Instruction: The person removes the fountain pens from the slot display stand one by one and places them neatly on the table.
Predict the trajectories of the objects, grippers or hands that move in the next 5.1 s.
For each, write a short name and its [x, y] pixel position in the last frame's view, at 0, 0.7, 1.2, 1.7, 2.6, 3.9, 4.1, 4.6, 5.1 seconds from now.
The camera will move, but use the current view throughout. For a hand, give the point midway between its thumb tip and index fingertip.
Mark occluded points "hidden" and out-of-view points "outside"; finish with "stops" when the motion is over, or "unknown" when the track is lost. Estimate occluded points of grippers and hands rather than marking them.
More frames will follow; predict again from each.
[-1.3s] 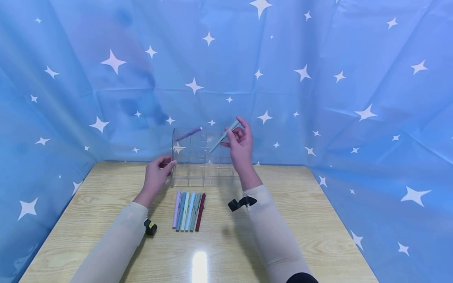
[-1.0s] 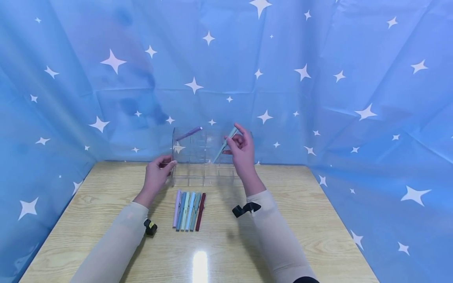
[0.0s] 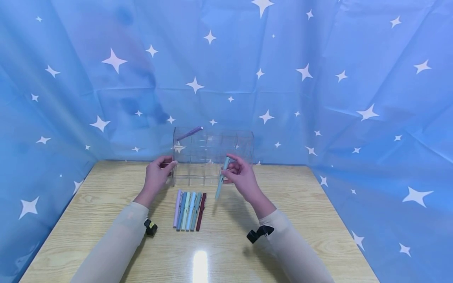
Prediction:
gray-green fountain pen: [222, 178] [212, 198] [210, 203] [208, 209] stops
right hand: [229, 163] [218, 183] [216, 190] [213, 196] [210, 199] [216, 194] [216, 188] [212, 152] [201, 131]

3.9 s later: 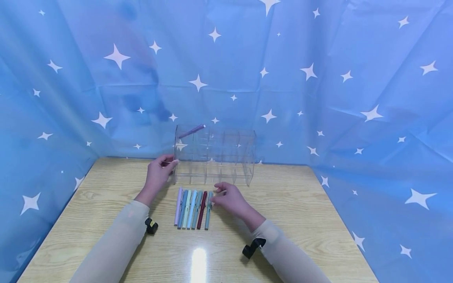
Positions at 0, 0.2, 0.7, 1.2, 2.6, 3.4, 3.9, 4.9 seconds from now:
purple fountain pen: [192, 131] [192, 131] [192, 131] [192, 131] [196, 127] [207, 121] [211, 131] [221, 152]
right hand: [218, 193] [217, 187] [215, 151] [204, 130] [200, 125] [211, 120] [214, 128] [225, 149]

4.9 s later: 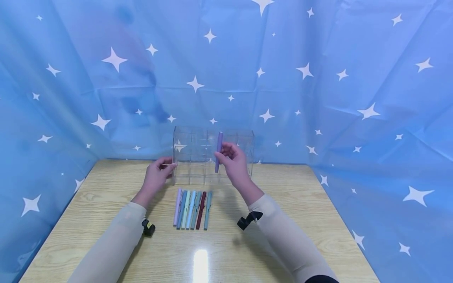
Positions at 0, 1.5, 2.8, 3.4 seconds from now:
purple fountain pen: [219, 152] [217, 194] [216, 205] [214, 207]
right hand: [222, 149] [221, 191] [220, 203] [218, 204]

